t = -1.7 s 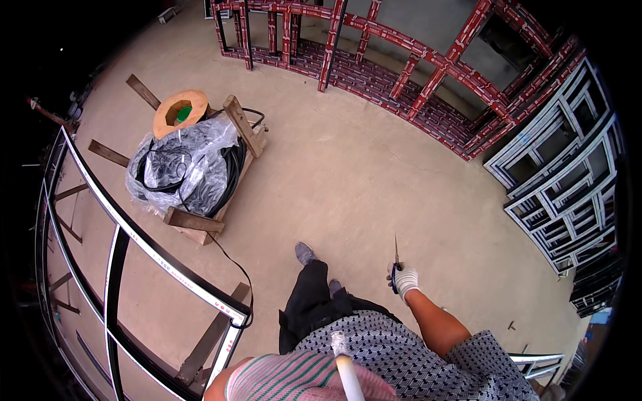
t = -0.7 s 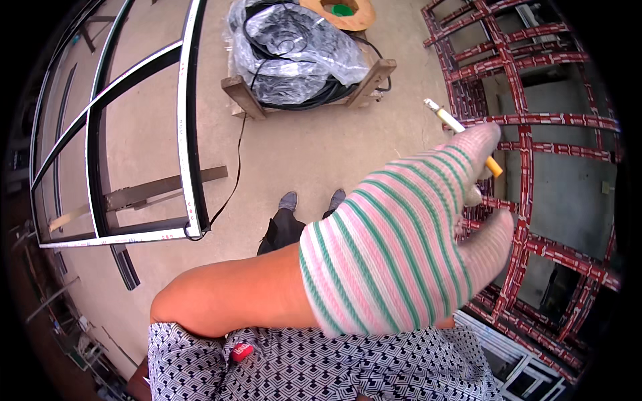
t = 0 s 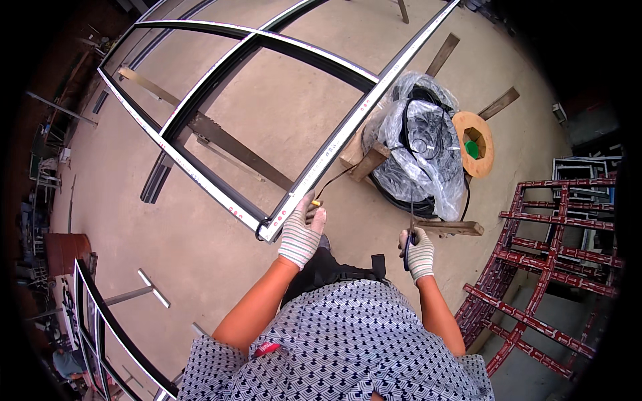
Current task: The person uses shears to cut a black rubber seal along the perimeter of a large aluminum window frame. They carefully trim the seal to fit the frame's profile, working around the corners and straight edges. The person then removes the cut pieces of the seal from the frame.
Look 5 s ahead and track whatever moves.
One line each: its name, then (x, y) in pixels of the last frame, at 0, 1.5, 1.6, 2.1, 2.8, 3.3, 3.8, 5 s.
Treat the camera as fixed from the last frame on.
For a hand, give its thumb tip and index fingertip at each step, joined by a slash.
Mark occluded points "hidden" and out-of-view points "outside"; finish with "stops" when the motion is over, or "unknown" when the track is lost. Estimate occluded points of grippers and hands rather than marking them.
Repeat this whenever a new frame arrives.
blue-handled shears: (411, 239) (381, 82) (378, 78) (374, 76) (379, 81) stops
long black rubber seal: (331, 180) (331, 180) (331, 180) (331, 180) (280, 245) (288, 221) (308, 190) (314, 196)
left hand: (321, 213)/(311, 194) (312, 285)/(307, 291) (304, 281)/(298, 287) (304, 294)/(300, 299) (343, 321)/(342, 323) (321, 312)/(320, 315) (309, 303)/(308, 306) (325, 304)/(324, 306)
right hand: (401, 231)/(404, 234) (379, 84)/(385, 80) (378, 82)/(384, 78) (367, 81)/(371, 74) (276, 227)/(282, 225) (301, 201)/(305, 202) (346, 137)/(349, 137) (380, 111)/(368, 127)

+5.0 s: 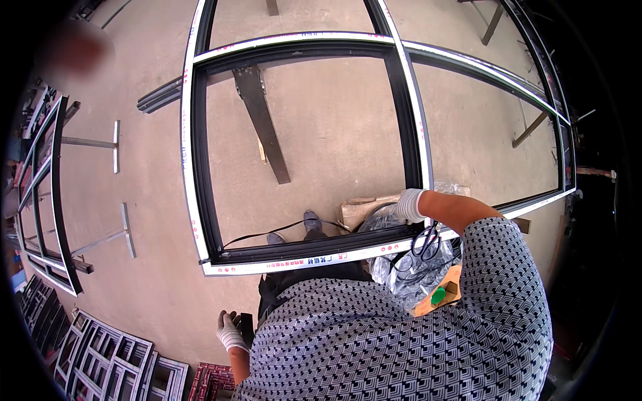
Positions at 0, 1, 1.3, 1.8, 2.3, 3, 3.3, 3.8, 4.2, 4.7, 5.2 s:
blue-handled shears: (429, 236) (429, 236) (429, 236) (429, 236) (429, 236) (430, 231) (429, 229) (433, 229) (432, 226) (421, 218) (280, 224)
lit cigarette: hidden hidden hidden hidden (207, 290) (201, 266) (210, 292) (251, 305) (329, 337) outside outside
long black rubber seal: (291, 225) (304, 229) (297, 222) (270, 232) (279, 228) stops
left hand: (224, 314)/(223, 310) (236, 308)/(235, 305) (231, 309)/(230, 305) (222, 311)/(220, 306) (204, 296)/(202, 285) (197, 292)/(200, 262) (203, 333)/(212, 286) (226, 366)/(250, 312) outside/(263, 359) outside/(157, 394) (178, 272)/(179, 257)
right hand: (410, 222)/(388, 220) (414, 217)/(410, 216) (391, 216)/(390, 208) (288, 239)/(293, 235) (346, 197)/(348, 195) (432, 222)/(442, 229) (421, 226)/(433, 230) (428, 230)/(444, 229) (430, 230)/(443, 224) (420, 223)/(431, 208) (305, 226)/(302, 214)

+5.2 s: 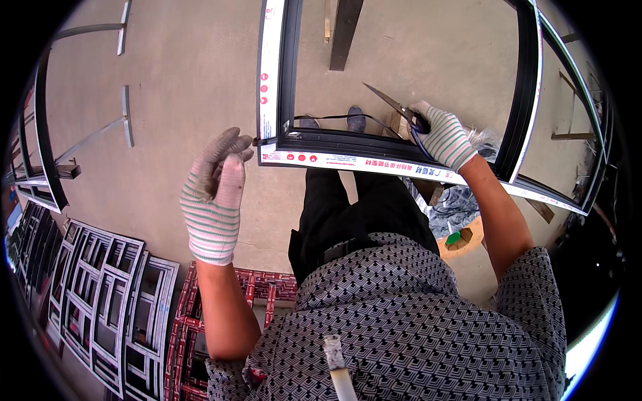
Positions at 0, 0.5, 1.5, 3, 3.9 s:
blue-handled shears: (409, 116) (363, 118) (352, 114) (343, 108) (383, 115)
long black rubber seal: (336, 116) (331, 128) (301, 127) (299, 119) (316, 97)
left hand: (237, 160)/(235, 133) (268, 150)/(252, 144) (268, 140)/(265, 136) (265, 136)/(264, 130) (271, 135)/(265, 132)
right hand: (413, 126)/(413, 111) (376, 128)/(373, 116) (355, 126)/(350, 108) (345, 117)/(342, 101) (375, 127)/(382, 122)

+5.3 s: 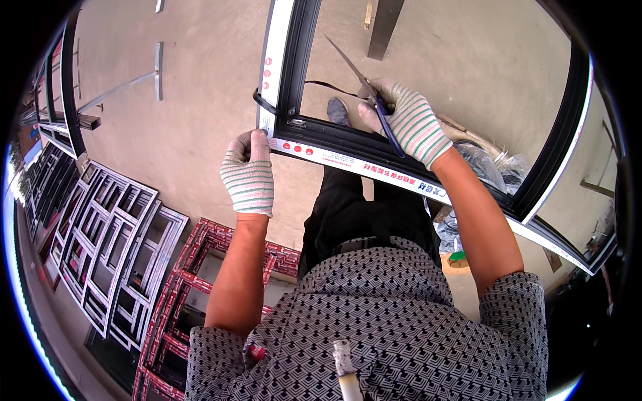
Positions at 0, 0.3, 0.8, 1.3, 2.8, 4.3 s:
blue-handled shears: (373, 96) (325, 90) (321, 93) (317, 146) (260, 110) (278, 151)
long black rubber seal: (326, 85) (326, 85) (326, 85) (326, 85) (313, 107) (387, 105)
left hand: (261, 133)/(266, 135) (313, 151)/(319, 152) (323, 154)/(330, 151) (308, 159)/(320, 148) (274, 82)/(272, 111) (290, 126)/(290, 127)
right hand: (360, 106)/(368, 91) (321, 104)/(324, 85) (299, 109)/(310, 86) (334, 158)/(321, 128) (321, 113)/(325, 109) (310, 111)/(310, 100)

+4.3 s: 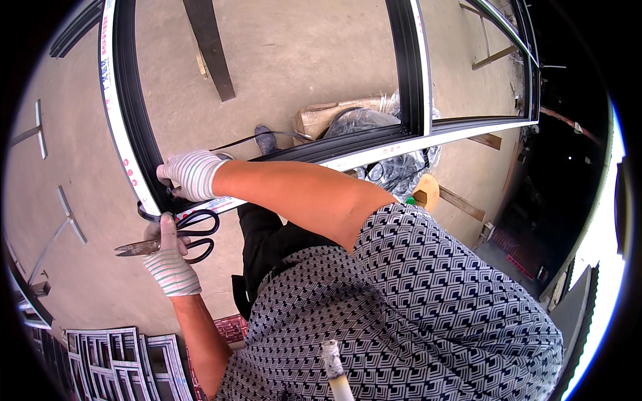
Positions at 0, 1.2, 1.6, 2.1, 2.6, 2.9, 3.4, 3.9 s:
blue-handled shears: (171, 241) (179, 251) (168, 245) (212, 213) (211, 209) (210, 208) (203, 206) (210, 202)
long black rubber seal: (231, 143) (171, 183) (190, 185) (186, 185) (194, 186) (192, 186) (187, 186) (183, 188)
left hand: (165, 216)/(168, 216) (171, 226)/(175, 227) (155, 222)/(162, 215) (209, 199)/(213, 193) (206, 193)/(212, 190) (202, 190)/(208, 186) (196, 187)/(200, 183) (194, 188)/(195, 187)
right hand: (177, 192)/(172, 183) (196, 194)/(191, 191) (221, 191)/(216, 183) (206, 190)/(206, 181) (208, 186)/(208, 178) (207, 183)/(206, 176) (227, 204)/(211, 190) (236, 201)/(227, 186)

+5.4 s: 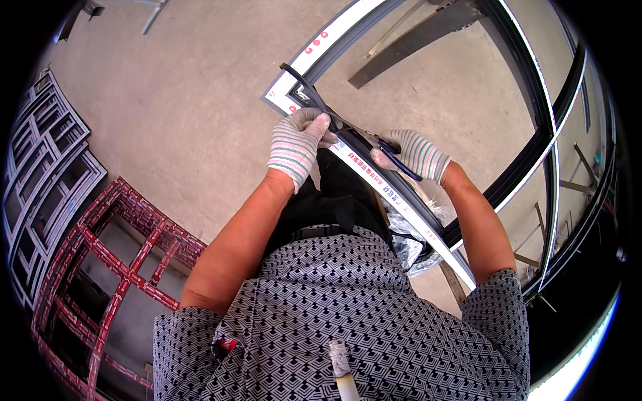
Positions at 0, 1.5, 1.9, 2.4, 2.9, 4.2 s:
blue-handled shears: (380, 146) (380, 143) (379, 141) (378, 139) (387, 137) (282, 150)
long black rubber seal: (329, 113) (330, 114) (331, 117) (332, 116) (332, 116) (331, 95)
short black rubber seal offcut: hidden hidden hidden (292, 75) (262, 77) (259, 110)
left hand: (325, 115)/(327, 118) (324, 117)/(325, 118) (308, 92)/(314, 99) (309, 86)/(313, 90) (272, 85)/(280, 84) (266, 126)/(277, 141)
right hand: (370, 154)/(385, 155) (371, 150)/(392, 150) (370, 150)/(391, 150) (369, 147)/(386, 147) (375, 142)/(392, 151) (333, 102)/(333, 100)

